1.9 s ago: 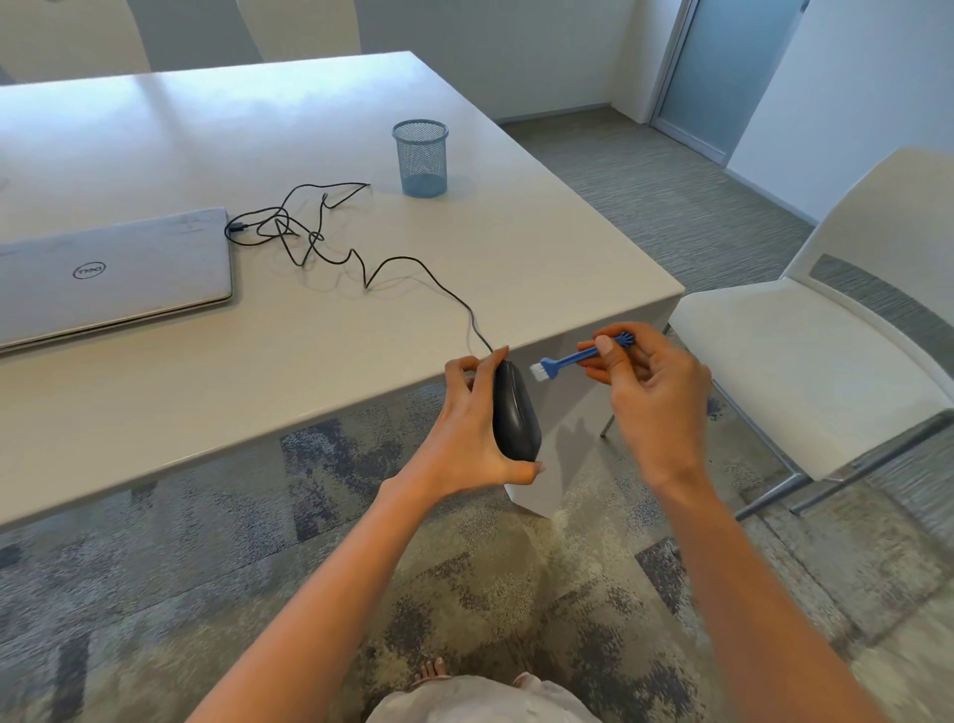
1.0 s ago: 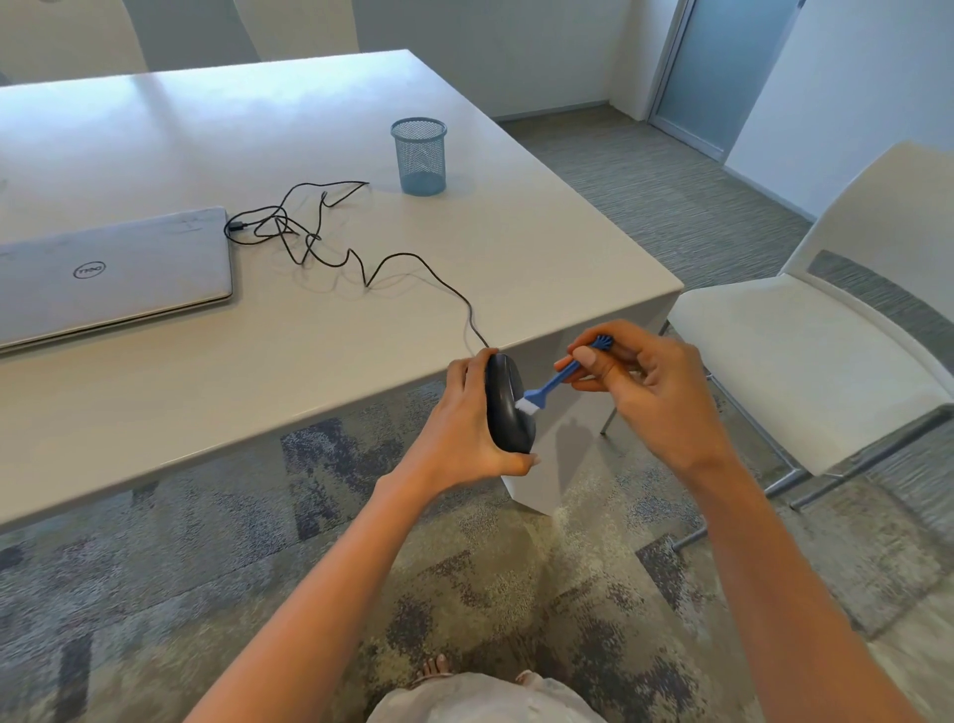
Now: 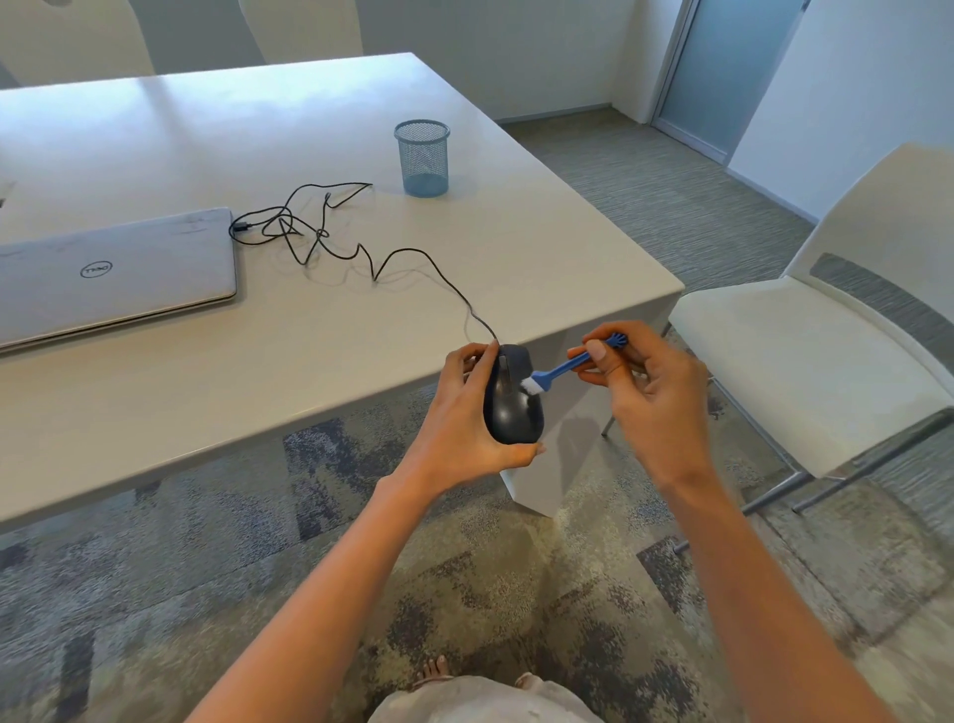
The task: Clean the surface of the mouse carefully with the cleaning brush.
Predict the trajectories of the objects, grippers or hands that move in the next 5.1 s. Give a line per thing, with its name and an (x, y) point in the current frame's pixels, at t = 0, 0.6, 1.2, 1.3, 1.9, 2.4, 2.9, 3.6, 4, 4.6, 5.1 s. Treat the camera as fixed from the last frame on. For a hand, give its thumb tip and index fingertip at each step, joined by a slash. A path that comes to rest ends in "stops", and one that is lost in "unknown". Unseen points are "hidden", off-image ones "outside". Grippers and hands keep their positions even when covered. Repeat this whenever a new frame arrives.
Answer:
black wired computer mouse: (513, 397) (505, 386) (507, 378) (502, 380) (500, 352) (494, 358) (510, 362) (520, 369) (519, 372) (520, 380) (511, 367)
small blue cleaning brush with white bristles: (572, 364) (577, 360) (550, 347) (542, 345) (544, 348) (558, 352) (551, 381) (566, 367) (560, 307) (569, 307) (565, 341)
left hand: (541, 450)/(496, 342) (540, 435)/(477, 328) (554, 407)/(517, 345) (541, 406)/(512, 347) (513, 392)/(505, 325) (498, 361)/(485, 322) (548, 398)/(497, 324) (557, 426)/(506, 330) (559, 425)/(504, 329) (557, 432)/(503, 334) (548, 421)/(496, 317)
right hand: (594, 340)/(589, 340) (591, 339)/(588, 337) (544, 335)/(531, 332) (536, 333)/(523, 328) (542, 320)/(534, 317) (551, 321)/(541, 317) (539, 351)/(528, 350) (556, 337)/(547, 331) (571, 300)/(553, 287) (579, 292)/(566, 290) (592, 315)/(576, 312)

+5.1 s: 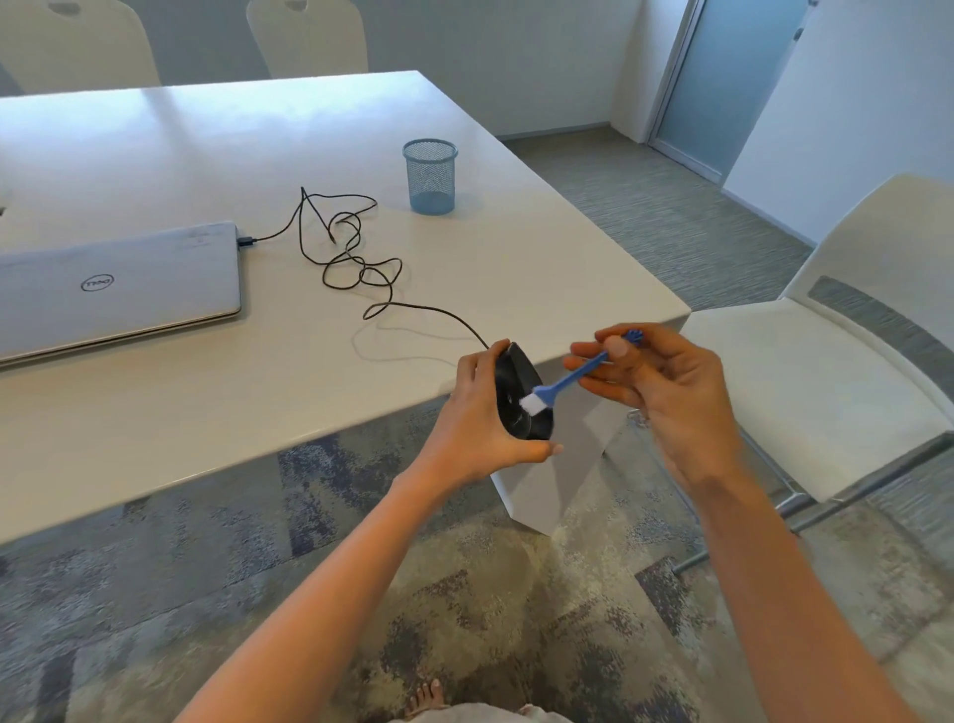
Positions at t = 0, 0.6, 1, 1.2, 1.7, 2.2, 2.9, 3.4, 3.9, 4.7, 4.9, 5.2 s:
black wired computer mouse: (522, 392) (524, 398) (537, 406) (530, 398) (526, 405) (523, 404) (533, 405) (535, 403) (532, 398) (529, 385) (528, 385) (517, 385)
small blue cleaning brush with white bristles: (581, 371) (562, 378) (575, 325) (564, 391) (587, 380) (592, 370) (579, 359) (611, 355) (585, 390) (580, 386) (579, 385) (562, 335)
left hand: (559, 449)/(507, 341) (562, 457)/(506, 346) (575, 469)/(522, 352) (569, 459)/(513, 346) (568, 464)/(512, 348) (565, 461)/(507, 349) (575, 462)/(512, 352) (572, 463)/(507, 351) (572, 458)/(504, 350) (568, 445)/(498, 326) (564, 446)/(504, 335) (555, 442)/(493, 334)
right hand: (610, 345)/(592, 342) (581, 347)/(572, 348) (588, 317)/(581, 307) (567, 360)/(558, 360) (595, 349)/(580, 348) (623, 337)/(603, 334) (614, 328)/(600, 325) (636, 327)/(628, 327) (581, 371)/(572, 380) (576, 365)/(569, 375) (576, 364)/(568, 369) (575, 340)/(565, 330)

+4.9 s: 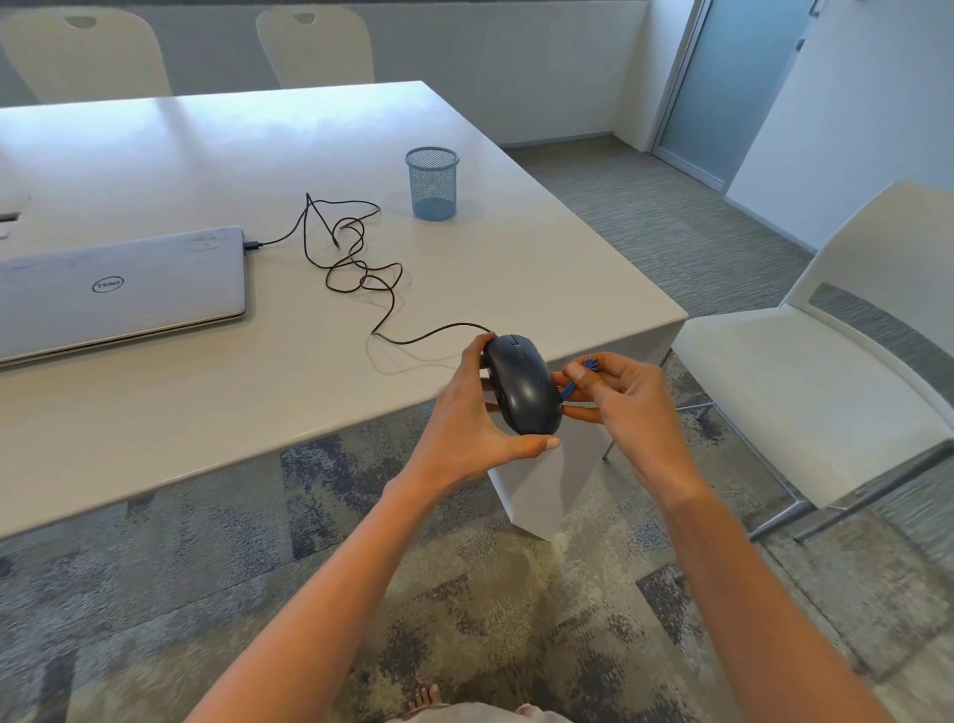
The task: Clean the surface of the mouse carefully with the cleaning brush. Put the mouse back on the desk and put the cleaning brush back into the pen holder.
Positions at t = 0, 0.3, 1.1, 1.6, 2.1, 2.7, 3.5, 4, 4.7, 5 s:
black wired computer mouse: (523, 386) (513, 386) (462, 340) (406, 305) (397, 293) (392, 260) (386, 266) stops
small blue cleaning brush with white bristles: (572, 386) (555, 336) (548, 315) (512, 265) (492, 216) (482, 145) (451, 144) (448, 148) (445, 131) (452, 126)
left hand: (557, 446)/(500, 337) (549, 442)/(489, 336) (496, 388)/(431, 293) (437, 348)/(381, 267) (425, 323)/(378, 260) (420, 277)/(369, 234) (407, 281)/(359, 245) (399, 276)/(350, 240) (413, 145)/(408, 133) (431, 169)/(415, 151)
right hand: (570, 366)/(561, 370) (567, 341)/(558, 331) (576, 297)/(563, 293) (545, 248)/(535, 238) (525, 196)/(514, 189) (508, 121)/(497, 121) (476, 118)/(466, 119) (470, 128)/(459, 122) (459, 109)/(455, 106) (464, 106)/(458, 101)

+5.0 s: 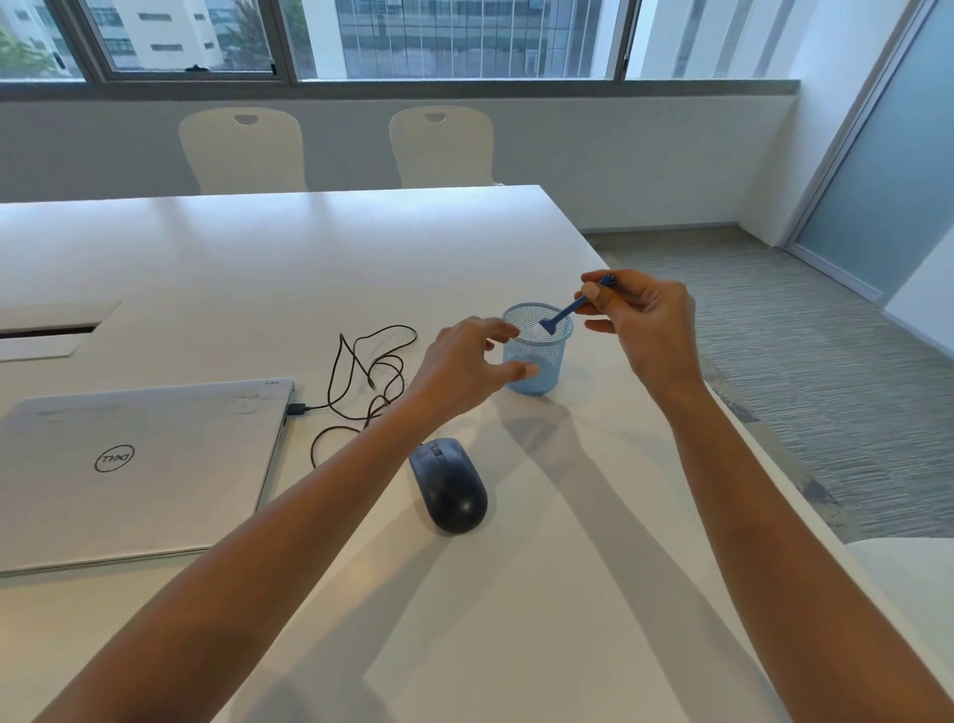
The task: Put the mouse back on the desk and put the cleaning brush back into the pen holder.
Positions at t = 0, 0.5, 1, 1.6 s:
small blue cleaning brush with white bristles: (572, 307) (558, 303) (547, 319) (536, 341)
left hand: (533, 362)/(516, 329) (544, 306)/(547, 296) (539, 311)/(542, 309) (524, 311)/(533, 311)
right hand: (594, 286)/(586, 277) (559, 279)/(575, 274) (546, 293)/(553, 293) (538, 302)/(542, 303)

